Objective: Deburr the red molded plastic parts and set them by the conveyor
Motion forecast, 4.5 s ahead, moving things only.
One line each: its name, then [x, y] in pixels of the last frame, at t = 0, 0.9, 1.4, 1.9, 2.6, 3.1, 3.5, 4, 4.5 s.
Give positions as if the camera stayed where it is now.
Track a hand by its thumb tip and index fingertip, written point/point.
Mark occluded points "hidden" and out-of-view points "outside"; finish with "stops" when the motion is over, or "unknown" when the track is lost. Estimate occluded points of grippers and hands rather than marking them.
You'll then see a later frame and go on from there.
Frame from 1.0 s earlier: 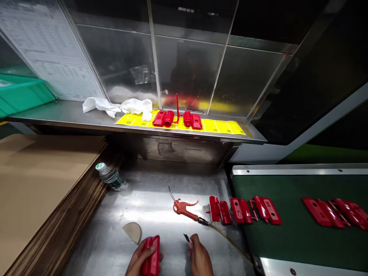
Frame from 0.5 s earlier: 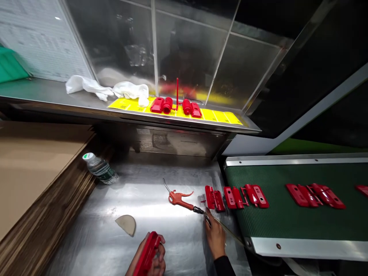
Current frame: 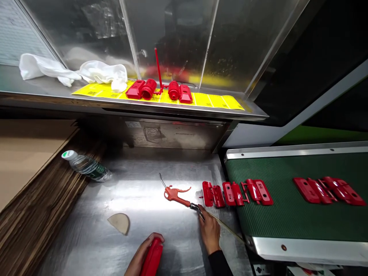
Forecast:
red molded plastic part: [141, 255] [150, 247] stops
thin metal deburring knife: [201, 214] [201, 230] [207, 231] [201, 233] [193, 238] stops
orange air blow gun with hose: [175, 196] [166, 215] [168, 213] [166, 214] [165, 210] [165, 209] [163, 210] [164, 209] [165, 207]
right hand: [202, 216]/[200, 206] [199, 231]/[198, 221] [204, 233]/[204, 221] unknown

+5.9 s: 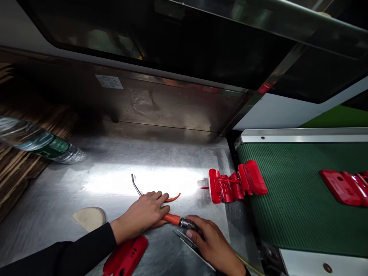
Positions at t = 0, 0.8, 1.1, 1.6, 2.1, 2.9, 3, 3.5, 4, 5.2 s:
orange air blow gun with hose: [156, 210] [158, 210] [158, 213] [157, 218] [153, 255] outside outside outside outside hidden
left hand: [170, 220]/[163, 213] [165, 217]/[164, 212] [165, 215]/[164, 216] [165, 222]/[162, 223] [165, 264]/[160, 262] outside outside outside outside unknown
right hand: [189, 230]/[184, 219] [188, 224]/[183, 228] [191, 228]/[187, 233] [186, 235]/[184, 247] outside outside outside outside outside unknown

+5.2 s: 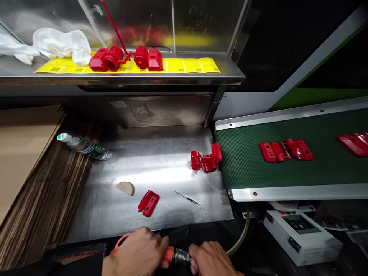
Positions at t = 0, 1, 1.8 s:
orange air blow gun with hose: [147, 250] [144, 275] [150, 231]
left hand: [154, 261]/[160, 260] outside [162, 237]/[161, 235]
right hand: [200, 267]/[194, 268] outside [188, 253]/[177, 232]

